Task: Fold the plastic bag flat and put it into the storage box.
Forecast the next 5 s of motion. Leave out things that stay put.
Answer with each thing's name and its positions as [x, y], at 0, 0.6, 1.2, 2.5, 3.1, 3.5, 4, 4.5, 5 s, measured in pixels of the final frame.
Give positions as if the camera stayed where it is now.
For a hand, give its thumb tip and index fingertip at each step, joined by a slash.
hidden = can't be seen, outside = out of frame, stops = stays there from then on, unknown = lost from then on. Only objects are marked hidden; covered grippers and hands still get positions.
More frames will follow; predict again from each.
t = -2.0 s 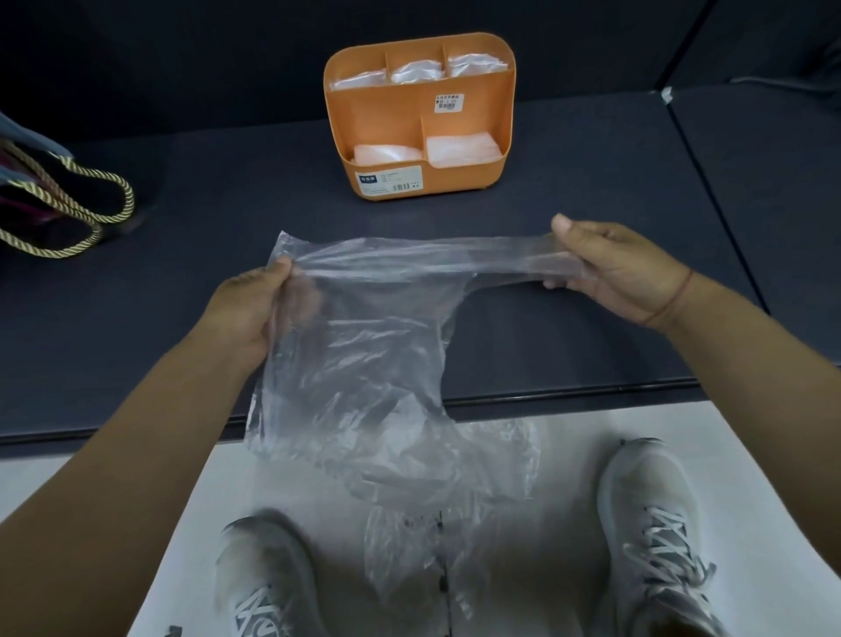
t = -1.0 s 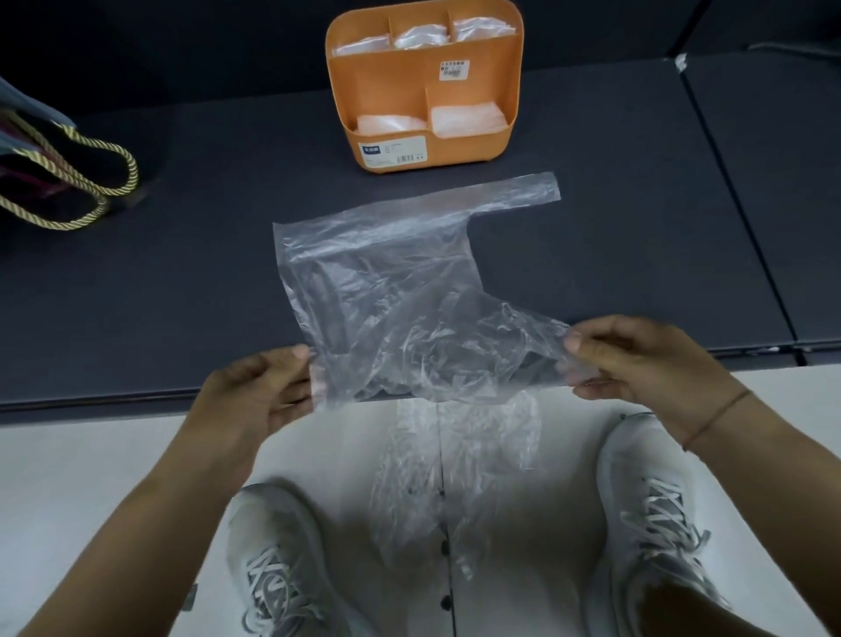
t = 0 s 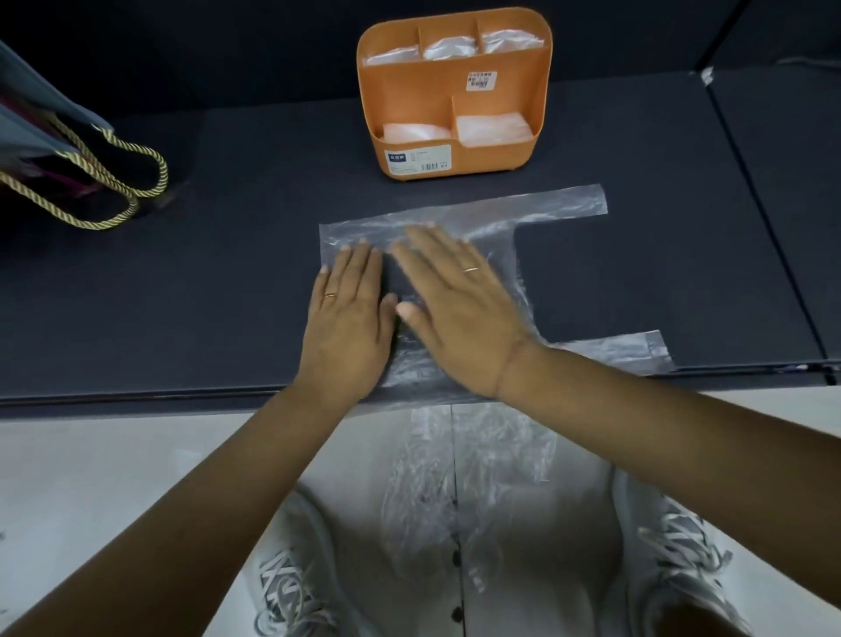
clear plastic bag: [414, 302] [426, 303] [421, 312] [427, 285] [421, 288] [421, 288] [432, 279] [426, 298] [420, 289]
left hand: [388, 290]/[371, 250] [423, 386]/[394, 315] [387, 400]/[395, 378] [369, 277]/[344, 241] [357, 315]/[306, 257] [428, 349]/[400, 276] [389, 322]/[394, 285] [357, 360]/[376, 322] [322, 303]/[326, 328]
right hand: [398, 293]/[401, 231] [516, 334]/[538, 263] [515, 372]/[507, 366] [474, 215]/[466, 180] [523, 266]/[554, 207] [486, 315]/[505, 305] [493, 287]/[507, 276] [484, 320]/[462, 310] [486, 254]/[497, 270]

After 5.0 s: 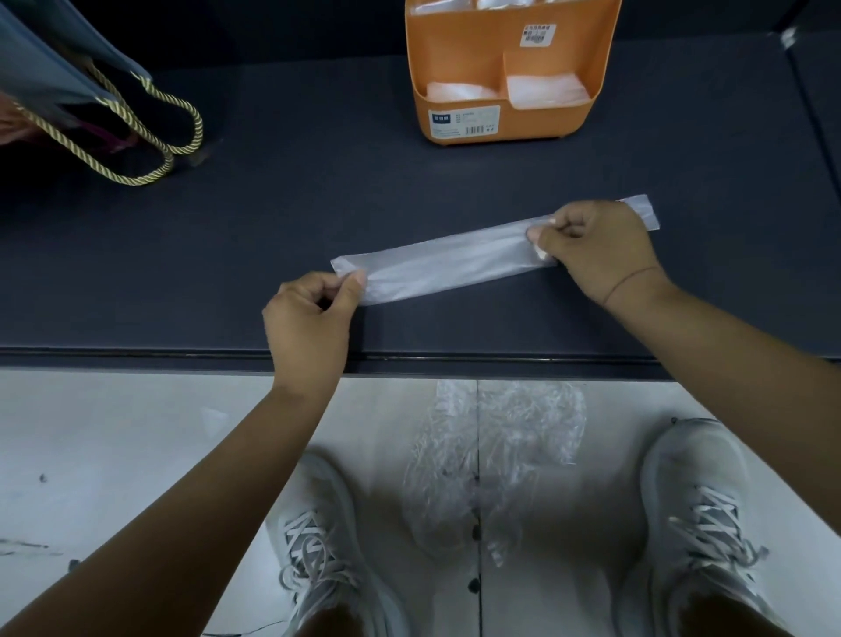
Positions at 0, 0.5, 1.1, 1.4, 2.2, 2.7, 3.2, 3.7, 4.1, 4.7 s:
clear plastic bag: [460, 259] [449, 260] [492, 252] [496, 251] [502, 271] [513, 302] [480, 255] [460, 274] [476, 283] [489, 287]
left hand: [358, 269]/[361, 294] [400, 280]/[395, 239] [434, 303]/[405, 244] [434, 303]/[405, 244] [417, 294]/[418, 223] [592, 349]/[599, 304] [483, 267]/[515, 282] [405, 228]/[414, 245] [457, 258]/[440, 216] [487, 331]/[495, 302]
right hand: [530, 225]/[541, 243] [475, 263]/[459, 216] [583, 256]/[608, 197] [624, 207]/[639, 189] [618, 297]/[608, 277] [629, 398]/[633, 346] [510, 326]/[488, 276] [510, 286]/[503, 270] [515, 286]/[508, 267] [562, 352]/[523, 263]

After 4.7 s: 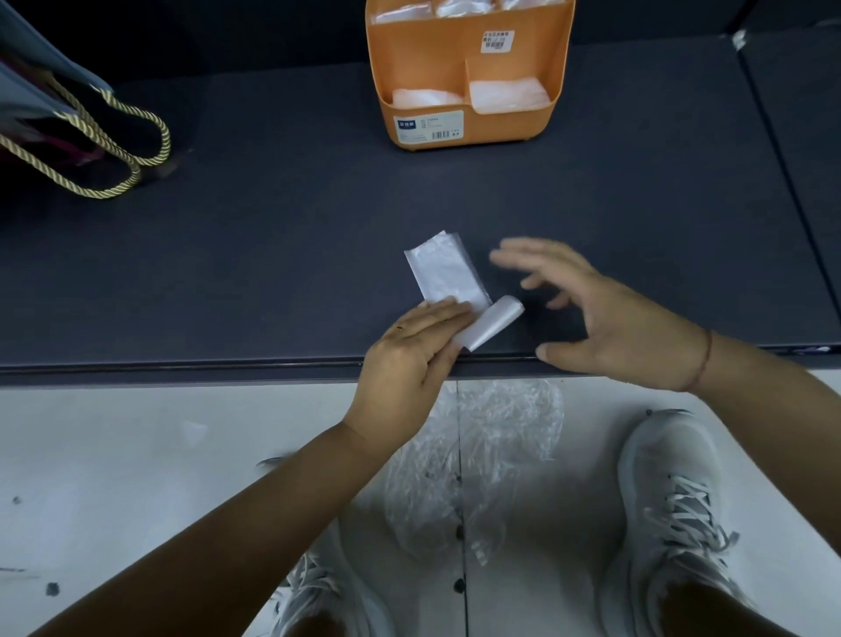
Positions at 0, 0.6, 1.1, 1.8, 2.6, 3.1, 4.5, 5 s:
clear plastic bag: [457, 289] [451, 272] [452, 269] [487, 297] [526, 255] [533, 247] [449, 198] [449, 205]
orange storage box: [469, 58] [469, 58] [469, 58] [469, 58] [469, 53] [459, 108] [457, 120] [454, 118]
left hand: [457, 332]/[465, 304] [407, 258]/[379, 218] [460, 299]/[428, 236] [484, 293]/[480, 263] [429, 126]/[419, 86] [463, 195]/[470, 191] [466, 235]/[373, 113] [468, 236]/[377, 112]
right hand: [530, 350]/[487, 265] [463, 263]/[479, 278] [450, 285]/[474, 290] [490, 285]/[487, 241] [551, 257]/[549, 268] [559, 247]/[556, 262] [470, 182]/[465, 176] [450, 197]/[465, 179]

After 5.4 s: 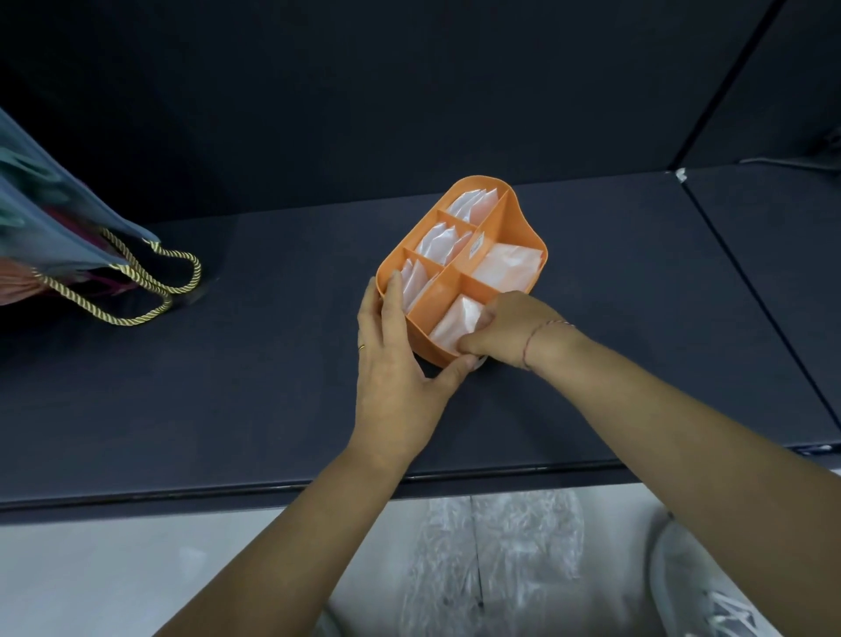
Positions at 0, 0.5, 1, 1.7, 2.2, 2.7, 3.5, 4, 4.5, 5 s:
clear plastic bag: [457, 323] [463, 325] [423, 240] stops
clear plastic bag: [489, 558] [489, 558] [489, 558] [486, 593] [643, 525] [561, 405] [528, 389] [505, 420] [451, 383] [439, 382]
orange storage box: [460, 267] [472, 268] [462, 248] [460, 219] [463, 212] stops
left hand: [477, 358]/[398, 262] [485, 359]/[407, 256] [461, 369]/[460, 302] [451, 310]/[433, 242] [482, 340]/[528, 344] [460, 377]/[464, 389] [378, 332]/[383, 320] [471, 302]/[460, 330] [366, 299]/[373, 324] [340, 318]/[352, 332]
right hand: [456, 343]/[478, 342] [453, 335]/[456, 362] [519, 456]/[511, 445] [527, 553]/[537, 557] [574, 278]/[570, 301] [631, 265]/[593, 289] [591, 292]/[607, 313] [487, 316]/[474, 302] [542, 313]/[552, 313] [564, 316]/[549, 309]

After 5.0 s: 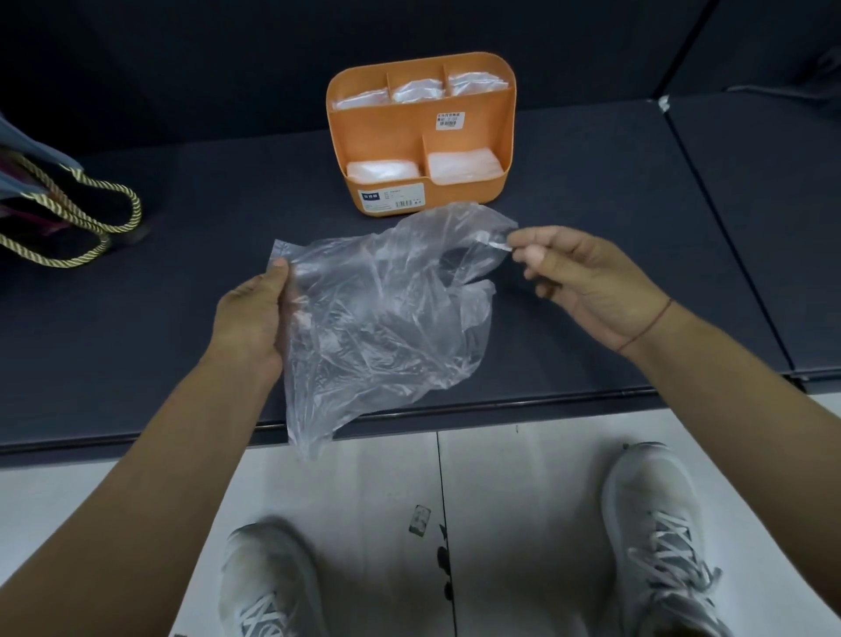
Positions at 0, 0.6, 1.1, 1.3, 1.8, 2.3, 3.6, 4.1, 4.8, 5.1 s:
clear plastic bag: [388, 315] [393, 314] [390, 329] [392, 333] [402, 324] [398, 332] [382, 339] stops
left hand: [294, 257]/[307, 271] [295, 260]/[307, 275] [299, 261]/[304, 281] [299, 262]/[306, 284] [297, 264]/[308, 286] [296, 263]/[310, 284] [274, 266]/[289, 281] stops
right hand: [524, 249]/[512, 244] [568, 225]/[566, 221] [564, 226]/[563, 227] [595, 198]/[556, 241] [607, 228]/[620, 210] [529, 256]/[535, 270] [514, 293]/[550, 247] [533, 268]/[554, 239] [551, 229]/[584, 212] [557, 224]/[547, 217]

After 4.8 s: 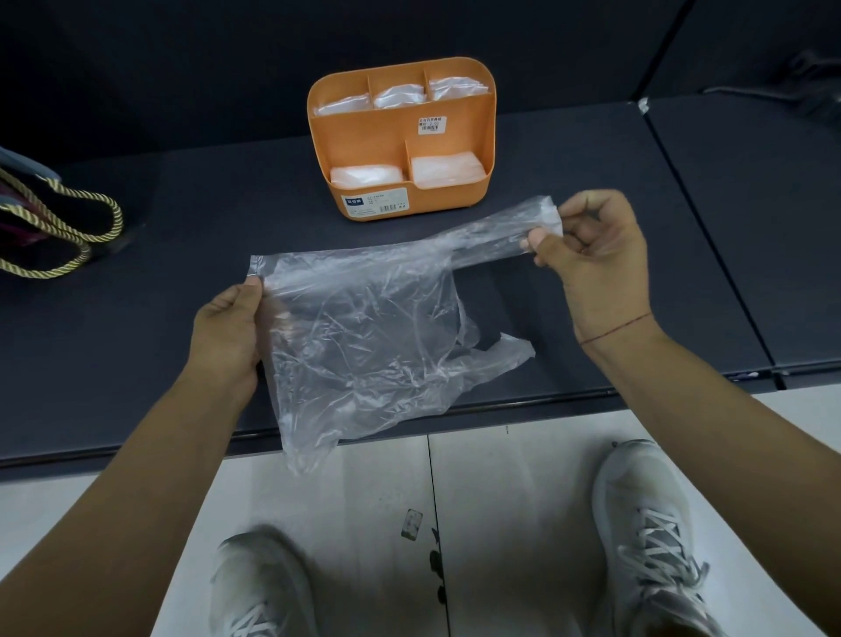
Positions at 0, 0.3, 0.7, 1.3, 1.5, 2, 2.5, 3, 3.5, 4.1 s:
clear plastic bag: [371, 335] [365, 338] [360, 346] [380, 341] [380, 328] [376, 328] [378, 320] [373, 331] [356, 330] [360, 337]
left hand: [261, 272]/[273, 289] [261, 271]/[273, 289] [266, 275]/[275, 287] [265, 270]/[279, 286] [266, 261]/[280, 272] [275, 364]/[303, 377] [291, 386]/[291, 408] [262, 398]/[262, 430] [299, 339]/[269, 294] [328, 461]/[318, 396]
right hand: [533, 231]/[564, 214] [539, 226]/[528, 219] [544, 221]/[546, 261] [567, 234]/[570, 218] [593, 212]/[592, 204] [512, 349]/[509, 383] [619, 326]/[613, 319] [610, 341]/[599, 315] [335, 352]/[346, 286] [413, 449]/[418, 361]

